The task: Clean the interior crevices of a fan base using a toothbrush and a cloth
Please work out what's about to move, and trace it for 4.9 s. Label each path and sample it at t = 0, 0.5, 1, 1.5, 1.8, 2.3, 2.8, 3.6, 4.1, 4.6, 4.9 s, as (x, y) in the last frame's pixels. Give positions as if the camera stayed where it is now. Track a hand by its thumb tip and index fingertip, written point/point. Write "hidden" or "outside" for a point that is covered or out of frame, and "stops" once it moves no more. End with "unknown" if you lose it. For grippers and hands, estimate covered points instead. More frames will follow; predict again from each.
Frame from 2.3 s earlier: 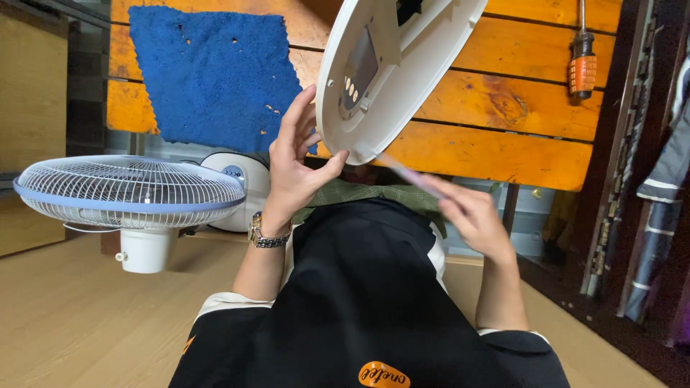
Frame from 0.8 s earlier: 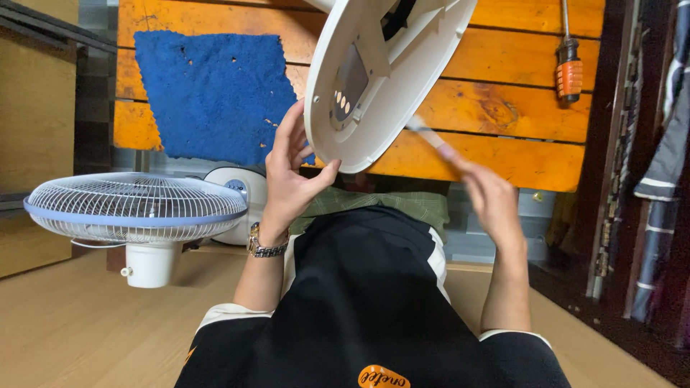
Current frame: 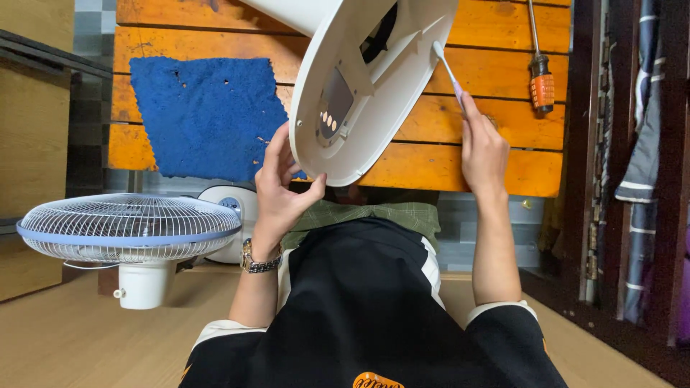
pink and white toothbrush: (454, 82) (429, 135) (409, 116) (419, 106) (404, 106) (381, 105) (387, 126) (358, 145) (376, 148) (388, 141) (410, 71)
right hand: (467, 121)/(463, 95) (456, 174)/(445, 149) (441, 150)/(426, 122) (454, 142)/(438, 119) (437, 138)/(423, 115) (413, 145)/(402, 121) (413, 159)/(402, 137) (382, 190)/(372, 163) (403, 197)/(394, 164) (408, 180)/(402, 153) (414, 133)/(420, 96)

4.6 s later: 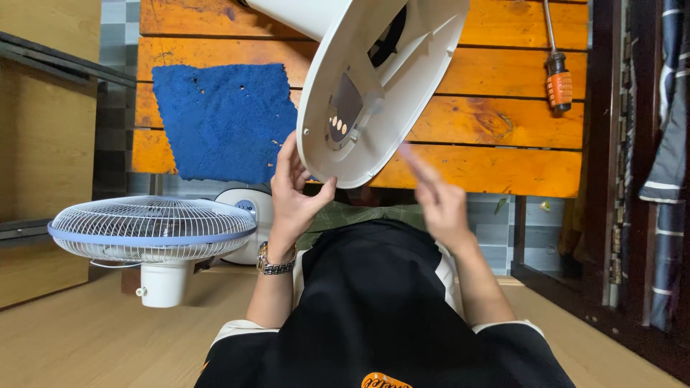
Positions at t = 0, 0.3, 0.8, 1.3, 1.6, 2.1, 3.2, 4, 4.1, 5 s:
white plastic fan base: (374, 67) (372, 67) (370, 65) (373, 69) (364, 71) (338, 86) (323, 95) (316, 93) (317, 94) (325, 92)
pink and white toothbrush: (397, 142) (418, 73) (437, 47) (456, 9) (538, 1) (420, 55) (359, 59) (299, 112) (318, 81) (300, 161)
left hand: (336, 180)/(298, 130) (335, 180)/(296, 131) (333, 184)/(302, 131) (332, 186)/(302, 133) (324, 192)/(295, 146) (319, 205)/(313, 193) (334, 192)/(312, 195) (330, 199)/(310, 196) (327, 199)/(308, 195) (316, 207)/(314, 196)
right hand: (417, 182)/(411, 154) (422, 134)/(428, 97) (448, 91)/(453, 57) (493, 20)/(481, 8) (560, 18)/outside (443, 96)/(443, 63) (392, 100)/(383, 73) (344, 126)/(330, 103) (352, 120)/(340, 94) (344, 154)/(323, 142)

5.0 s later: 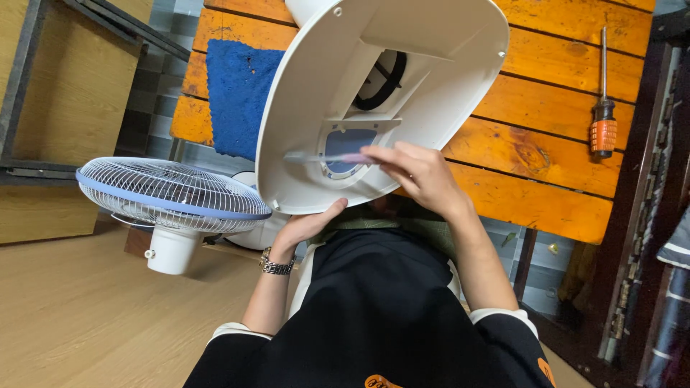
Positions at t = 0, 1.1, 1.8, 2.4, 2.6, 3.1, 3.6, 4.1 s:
white plastic fan base: (372, 95) (422, 79) (419, 63) (419, 63) (422, 63) (437, 69) (417, 94) (397, 97)
pink and white toothbrush: (341, 158) (459, 101) (483, 119) (491, 113) (504, 95) (457, 119) (464, 94) (396, 150)
left hand: (341, 206)/(340, 195) (371, 171)/(360, 121) (448, 64)/(457, 19) (448, 66)/(448, 26) (444, 66)/(448, 29) (427, 114)/(430, 69) (320, 113)/(326, 84) (300, 129)/(300, 100)
right hand: (384, 159)/(368, 144) (481, 137)/(479, 114) (489, 130)/(491, 103) (505, 128)/(501, 102) (517, 119)/(513, 92) (472, 148)/(475, 120) (479, 140)/(481, 111) (423, 181)/(418, 160)

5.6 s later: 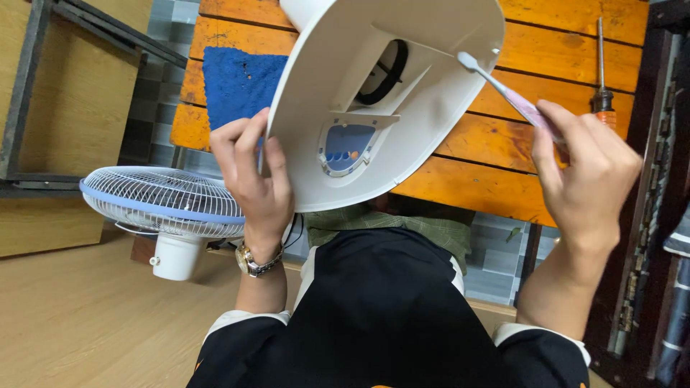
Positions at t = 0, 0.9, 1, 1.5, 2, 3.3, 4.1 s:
white plastic fan base: (372, 92) (372, 94) (374, 94) (374, 92) (374, 95) (372, 93) (372, 51)
pink and white toothbrush: (515, 99) (518, 89) (472, 97) (472, 85) (449, 120) (434, 130) (490, 140)
left hand: (276, 136)/(266, 111) (263, 146)/(256, 122) (265, 146)/(258, 122) (265, 144)/(259, 119) (267, 144)/(260, 119) (268, 143)/(261, 117) (265, 136)/(252, 117)
right hand: (539, 123)/(543, 101) (537, 125)/(536, 105) (504, 127)/(504, 109) (508, 108)/(497, 98) (477, 146)/(474, 128) (462, 146)/(456, 134) (514, 159)/(518, 141)

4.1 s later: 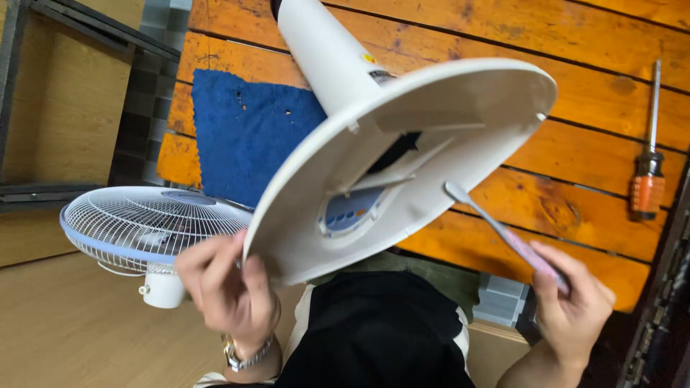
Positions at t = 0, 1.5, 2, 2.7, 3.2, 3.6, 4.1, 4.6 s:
white plastic fan base: (383, 156) (386, 150) (394, 145) (388, 207) (384, 218) (380, 219) (376, 217) (374, 220)
pink and white toothbrush: (509, 236) (497, 228) (447, 201) (476, 245) (453, 249) (430, 240) (433, 256) (434, 225)
left hand: (256, 252)/(241, 235) (261, 259)/(246, 244) (273, 242)/(260, 222) (267, 260)/(261, 239) (264, 265)/(257, 245) (262, 263)/(256, 244) stops
right hand: (534, 265)/(541, 245) (520, 253)/(529, 231) (482, 228)/(483, 210) (503, 271)/(503, 250) (483, 259)/(478, 243) (454, 256)/(451, 241) (459, 266)/(455, 250) (459, 246)/(456, 229)

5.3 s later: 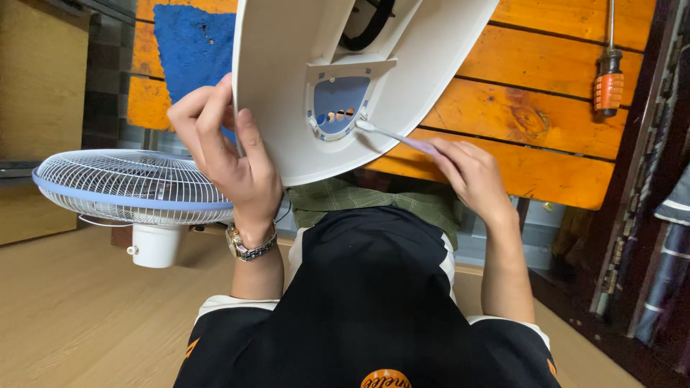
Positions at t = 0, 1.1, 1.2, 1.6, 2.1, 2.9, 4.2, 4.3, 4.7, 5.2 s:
pink and white toothbrush: (408, 141) (402, 157) (404, 176) (405, 147) (382, 178) (378, 178) (411, 173) (400, 181) (390, 186) (428, 168)
right hand: (436, 159)/(431, 141) (427, 171)/(420, 157) (434, 179)/(423, 168) (429, 172)/(419, 158) (410, 183)/(396, 171) (405, 182)/(392, 168) (436, 196)/(436, 179) (427, 201)/(426, 185) (419, 204)/(414, 185) (459, 182)/(458, 168)

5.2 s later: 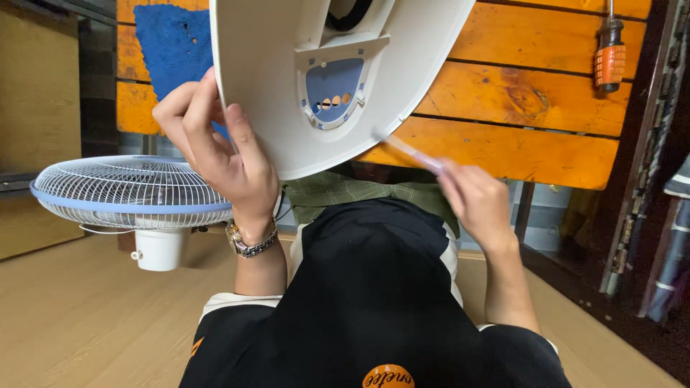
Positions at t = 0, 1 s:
pink and white toothbrush: (420, 157) (457, 114)
right hand: (453, 170)/(450, 156) (468, 135)/(467, 121)

